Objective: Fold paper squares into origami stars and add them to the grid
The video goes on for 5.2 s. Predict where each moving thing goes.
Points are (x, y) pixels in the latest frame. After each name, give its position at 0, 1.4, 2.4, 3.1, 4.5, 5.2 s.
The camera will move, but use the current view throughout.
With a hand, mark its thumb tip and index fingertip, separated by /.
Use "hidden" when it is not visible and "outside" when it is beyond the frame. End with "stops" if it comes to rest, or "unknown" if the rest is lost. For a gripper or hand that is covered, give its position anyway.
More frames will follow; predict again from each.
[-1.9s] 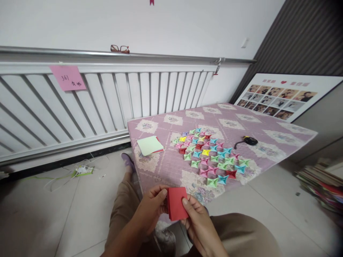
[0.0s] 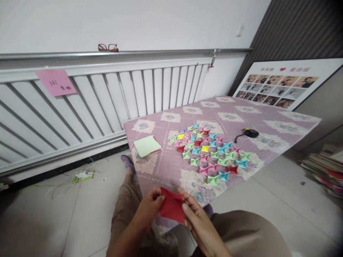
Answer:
red origami paper: (173, 206) (170, 205) (176, 199) (179, 203) (173, 210) (168, 206)
right hand: (183, 201)/(179, 189) (181, 212)/(179, 192) (184, 201)/(183, 203) unknown

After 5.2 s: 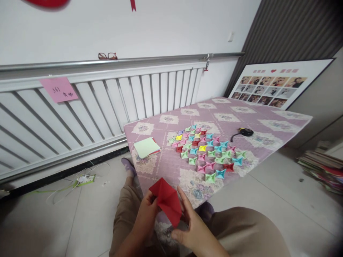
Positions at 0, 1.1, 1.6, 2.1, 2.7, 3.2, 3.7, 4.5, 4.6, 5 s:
red origami paper: (167, 201) (170, 202) (173, 199) (171, 199) (167, 203) (172, 203) (172, 209) (175, 219) (176, 218) (174, 203)
left hand: (164, 196)/(164, 189) (170, 200)/(166, 199) (164, 195)/(165, 193) (167, 193)/(166, 191) (167, 205)/(168, 198) (165, 199)/(164, 188) (168, 207)/(167, 209) (165, 206)/(166, 210) (165, 203)/(164, 207) (176, 206)/(176, 204)
right hand: (172, 232)/(178, 186) (178, 200)/(177, 198) (180, 195)/(180, 198) (178, 203)/(174, 192) (177, 207)/(171, 204) (176, 205)/(173, 209) (170, 204)/(172, 212) (173, 199)/(177, 208) (174, 198)/(178, 208) (180, 192)/(180, 200)

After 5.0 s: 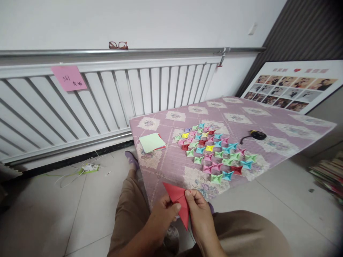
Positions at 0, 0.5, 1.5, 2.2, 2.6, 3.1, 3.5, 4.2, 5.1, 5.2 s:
red origami paper: (179, 201) (175, 199) (178, 199) (181, 213) (183, 222) (181, 221) (181, 221) (180, 216) stops
left hand: (182, 204)/(181, 201) (168, 194)/(166, 198) (176, 201)/(174, 204) (176, 206)/(175, 208) (178, 214)/(178, 215) (175, 214)/(176, 215) (174, 214)/(176, 215) (174, 210)/(171, 211) (174, 215)/(185, 209) (173, 214)/(184, 210)
right hand: (186, 191)/(186, 199) (178, 208)/(185, 219) (186, 206)/(187, 210) (186, 215)/(186, 214) (188, 216)/(184, 215) (187, 215)/(183, 214) (185, 211)/(183, 211) (180, 212)/(177, 221) (182, 216)/(175, 217) (182, 216)/(174, 216)

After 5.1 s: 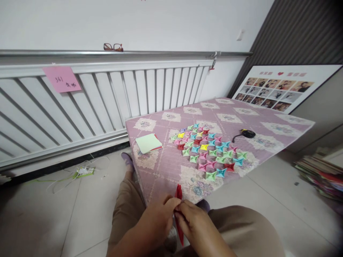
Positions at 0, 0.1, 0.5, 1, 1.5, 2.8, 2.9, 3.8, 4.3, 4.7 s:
red origami paper: (179, 213) (179, 213) (179, 213) (179, 212) (180, 214) (184, 205) (182, 204) (181, 210) (182, 210) (179, 191)
left hand: (171, 212)/(182, 205) (171, 211)/(180, 207) (171, 211)/(173, 211) (171, 214)/(173, 217) (170, 212)/(171, 217) (179, 215)/(177, 219) (178, 214)/(175, 218) (177, 217)/(173, 223) (177, 208)/(173, 214) (173, 194)/(172, 191)
right hand: (179, 212)/(172, 214) (179, 212)/(171, 213) (181, 214)/(175, 217) (184, 212)/(179, 219) (187, 229)/(181, 226) (179, 213)/(179, 220) (179, 212)/(178, 218) (183, 202)/(186, 194) (185, 197)/(187, 195) (181, 183)/(183, 190)

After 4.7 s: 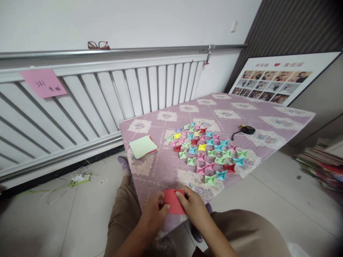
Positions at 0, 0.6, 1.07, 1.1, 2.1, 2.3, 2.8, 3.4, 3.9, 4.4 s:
red origami paper: (175, 201) (173, 191) (174, 189) stops
left hand: (168, 205)/(168, 201) (169, 213)/(174, 201) (171, 216)/(175, 201) (171, 216)/(176, 201) (161, 221)/(174, 198) (161, 221)/(174, 199) (171, 225)/(176, 199) (173, 225)/(176, 198) (171, 217)/(174, 195) (168, 184)/(168, 184)
right hand: (177, 191)/(180, 200) (176, 182)/(176, 185) (182, 179)/(179, 173) (182, 182)/(178, 175) (174, 221)/(172, 198) (175, 221)/(174, 198) (187, 194)/(188, 185) (177, 183)/(176, 177) (178, 186)/(178, 187) (178, 185)/(179, 187)

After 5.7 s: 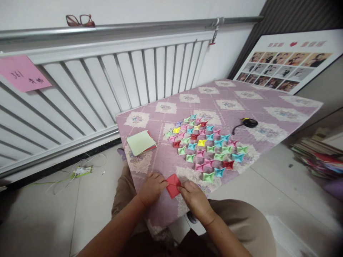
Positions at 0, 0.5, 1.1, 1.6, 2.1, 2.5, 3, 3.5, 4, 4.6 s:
left hand: (165, 186)/(168, 185) (164, 183)/(165, 184) (164, 186)/(164, 186) (164, 186)/(164, 186) (164, 187)/(165, 185) (159, 185)/(162, 181) (169, 195)/(174, 187) (173, 203)/(177, 190) stops
right hand: (181, 190)/(177, 190) (181, 190)/(176, 189) (181, 190)/(177, 189) (186, 193)/(181, 189) (172, 194)/(168, 187) (172, 196)/(168, 188) (176, 200)/(170, 189) (181, 203)/(177, 191) (180, 182)/(178, 174) (179, 180)/(177, 180)

